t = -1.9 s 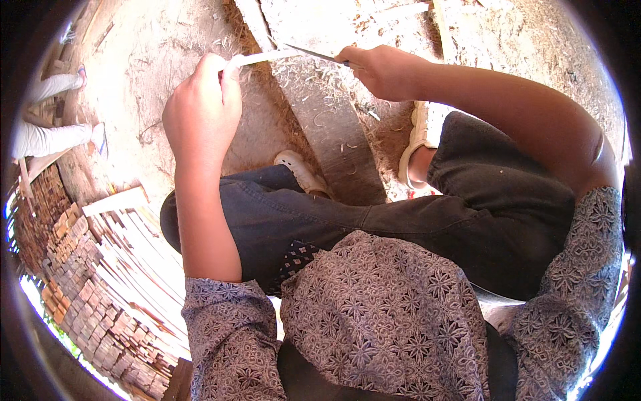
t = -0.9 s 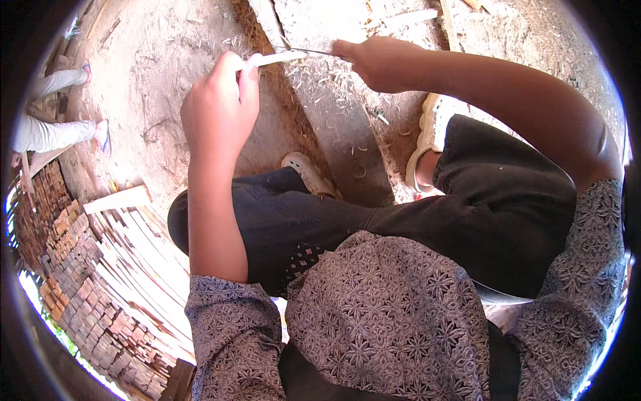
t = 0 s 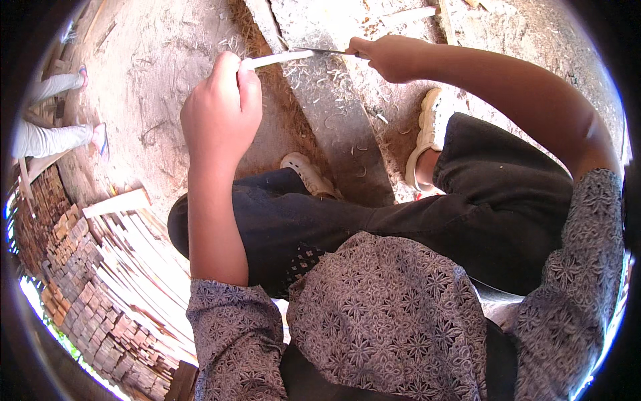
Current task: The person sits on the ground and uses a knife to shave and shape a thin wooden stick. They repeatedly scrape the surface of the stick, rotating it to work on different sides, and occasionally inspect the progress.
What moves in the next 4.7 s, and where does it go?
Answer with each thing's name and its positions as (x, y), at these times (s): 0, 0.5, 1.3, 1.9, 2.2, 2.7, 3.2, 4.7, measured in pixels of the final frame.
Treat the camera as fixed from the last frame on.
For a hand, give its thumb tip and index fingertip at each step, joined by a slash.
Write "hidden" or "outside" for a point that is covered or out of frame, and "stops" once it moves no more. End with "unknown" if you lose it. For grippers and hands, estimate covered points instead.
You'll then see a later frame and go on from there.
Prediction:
pale wooden stick: (272, 59) (271, 63) (322, 82) (321, 87) (324, 84) (324, 87) (255, 66) hidden
curved knife: (347, 53) (335, 49) (339, 49) (340, 55) (343, 41) (335, 42) (349, 19) hidden
left hand: (248, 66)/(239, 78) (253, 75)/(244, 86) (334, 115)/(320, 120) (330, 121)/(322, 120) (335, 124)/(329, 123) (346, 142)/(335, 135) (211, 84)/(224, 83) outside
right hand: (370, 63)/(351, 50) (360, 56)/(336, 46) (361, 56)/(346, 48) (350, 56)/(357, 51) (355, 43)/(357, 37) (342, 45)/(350, 39) (345, 40)/(355, 22) unknown

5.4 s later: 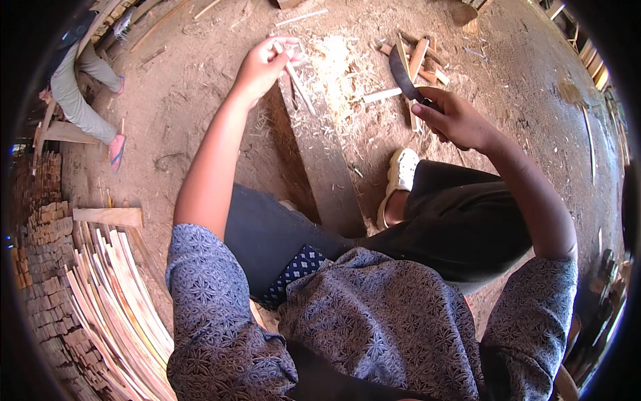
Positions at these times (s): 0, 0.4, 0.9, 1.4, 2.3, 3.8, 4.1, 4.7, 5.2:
pale wooden stick: (294, 77) (297, 86) (291, 93) (293, 95) (290, 93) (293, 92) (291, 94) (289, 97) (286, 99)
curved knife: (413, 92) (349, 113) (320, 127) (318, 130) (308, 113) (308, 113) (308, 114) (318, 136) (305, 118)
left hand: (290, 50)/(295, 42) (297, 68)/(299, 62) (281, 69)/(276, 70) (286, 73)/(279, 75) (284, 77)/(280, 76) (288, 78)/(279, 83) (288, 80)/(279, 84) (280, 79)/(276, 79) (279, 80)/(268, 88)
right hand: (412, 109)/(412, 100) (357, 129)/(353, 108) (327, 134)/(328, 127) (317, 135)/(322, 128) (311, 127)/(316, 119) (310, 128)/(316, 120) (311, 131)/(318, 121) (321, 143)/(325, 134) (308, 124)/(310, 120)

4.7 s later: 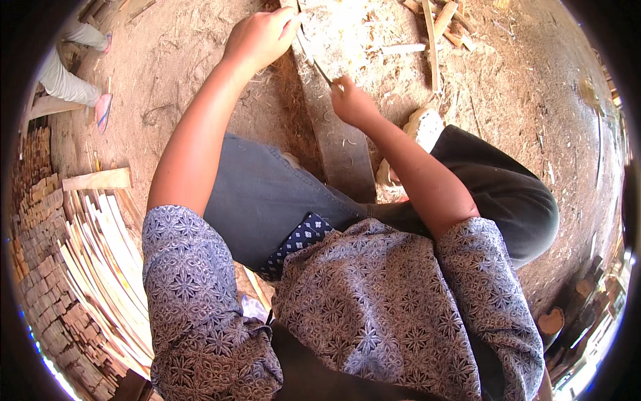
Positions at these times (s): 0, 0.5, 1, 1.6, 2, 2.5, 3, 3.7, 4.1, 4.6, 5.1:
pale wooden stick: (301, 36) (297, 37) (296, 34) (285, 43) (298, 37) (278, 39) (285, 37) (286, 37) (281, 41) (280, 44) (284, 46)
curved knife: (330, 82) (317, 61) (315, 59) (309, 67) (330, 75) (302, 62) (350, 63) (321, 73) (331, 67) (321, 67) (327, 73)
left hand: (292, 15)/(286, 14) (290, 16)/(276, 24) (287, 19)/(273, 26) (283, 36)/(275, 32) (289, 25)/(277, 28) (275, 31)/(266, 35) (276, 20)/(257, 33) (275, 15)/(268, 34) (267, 17)/(257, 38) (271, 27)/(252, 48) (276, 29)/(259, 49)
right hand: (333, 91)/(338, 81) (321, 68)/(322, 64) (316, 71)/(316, 66) (315, 79)/(315, 73) (326, 82)/(327, 76) (307, 76)/(308, 67) (349, 68)/(347, 67) (319, 79)/(322, 73) (328, 76)/(330, 73) (320, 72)/(320, 68) (327, 80)/(329, 74)

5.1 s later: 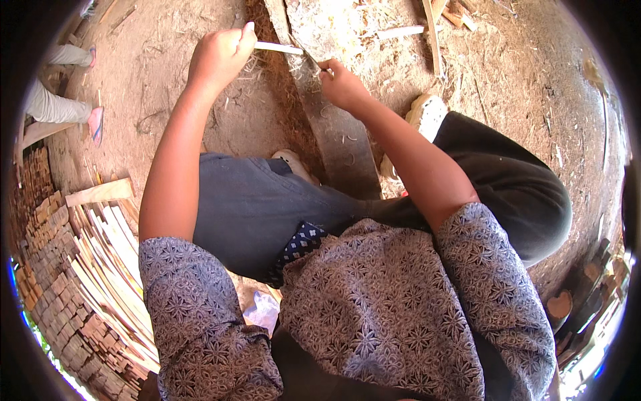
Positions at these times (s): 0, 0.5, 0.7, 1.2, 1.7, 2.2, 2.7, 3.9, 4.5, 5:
pale wooden stick: (268, 46) (272, 58) (275, 58) (275, 61) (299, 72) (296, 74) (293, 75) (284, 77) (286, 69) (281, 68)
curved knife: (319, 67) (295, 54) (311, 65) (319, 67) (325, 65) (320, 62) (317, 63) (305, 62) (317, 57) (320, 57)
left hand: (256, 29)/(242, 51) (269, 46)/(252, 60) (269, 47)/(257, 60) (267, 52)/(251, 67) (301, 90)/(286, 102) (303, 89)/(289, 103) (296, 88)/(283, 102) (284, 88)/(273, 102) (279, 78)/(267, 98) (278, 69)/(265, 92)
right hand: (320, 75)/(321, 68) (308, 68)/(309, 61) (313, 71)/(313, 63) (318, 73)/(319, 65) (327, 73)/(326, 65) (331, 69)/(324, 61) (327, 68)/(322, 61) (317, 69)/(312, 62) (321, 68)/(318, 59) (325, 68)/(324, 60)

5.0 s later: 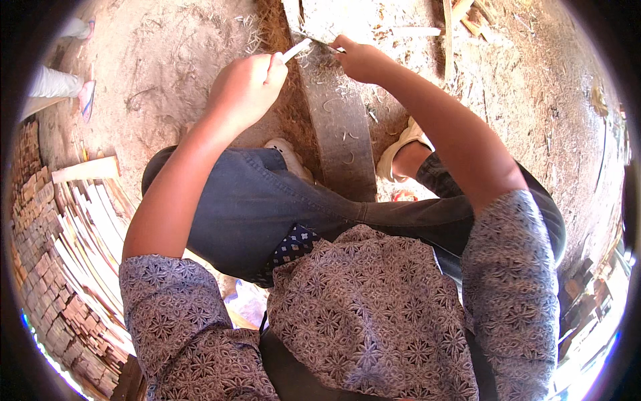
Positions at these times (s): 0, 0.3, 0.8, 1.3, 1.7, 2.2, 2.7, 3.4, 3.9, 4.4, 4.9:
pale wooden stick: (289, 54) (275, 55) (268, 48) (266, 45) (265, 44) (286, 30) (296, 25) (287, 14) (281, 12) (231, 7) outside
curved knife: (330, 46) (311, 48) (297, 40) (309, 39) (320, 42) (336, 47) (340, 53) (341, 60) outside (470, 50) (400, 31)
left hand: (287, 54)/(268, 77) (267, 53)/(254, 82) (257, 41)/(255, 68) (252, 39)/(251, 69) (252, 38)/(250, 65) (270, 16)/(262, 29) (277, 4)/(258, 19) outside (295, 3)/(293, 1) outside outside
right hand: (334, 58)/(333, 50) (316, 56)/(316, 47) (309, 50)/(310, 41) (319, 47)/(321, 39) (323, 50)/(325, 42) (336, 58)/(336, 46) (342, 58)/(345, 50) (345, 66)/(344, 61) outside/(377, 0) (454, 59)/(465, 66) (403, 47)/(413, 46)

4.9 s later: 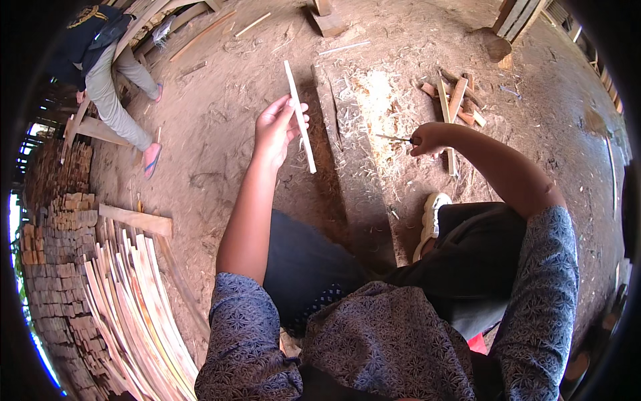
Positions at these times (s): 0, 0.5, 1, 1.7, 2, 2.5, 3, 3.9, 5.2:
pale wooden stick: (299, 116) (304, 111) (295, 83) (309, 73) (308, 73) (308, 74) (307, 74) (269, 70) (348, 54)
curved knife: (409, 140) (397, 133) (427, 66) (401, 67) (371, 48) (368, 50) (380, 55) (371, 29) (374, 74)
thin wooden strip: (345, 47) (345, 47) (345, 47) (345, 47) (345, 47) (342, 51) (337, 53) (333, 76) (333, 76)
left hand: (290, 100)/(295, 96) (297, 107)/(301, 95) (313, 87)/(291, 81) (329, 71)/(304, 67) (329, 73)/(304, 69) (329, 73)/(307, 68) (322, 68)/(305, 67) (250, 59)/(267, 54) (290, 101)/(337, 83)
right hand: (411, 153)/(420, 150) (394, 142)/(401, 142) (425, 75)/(427, 74) (401, 69)/(399, 66) (373, 50)/(371, 46) (372, 52)/(372, 51) (370, 59)/(372, 59) (364, 44)/(363, 40) (362, 93)/(362, 78)

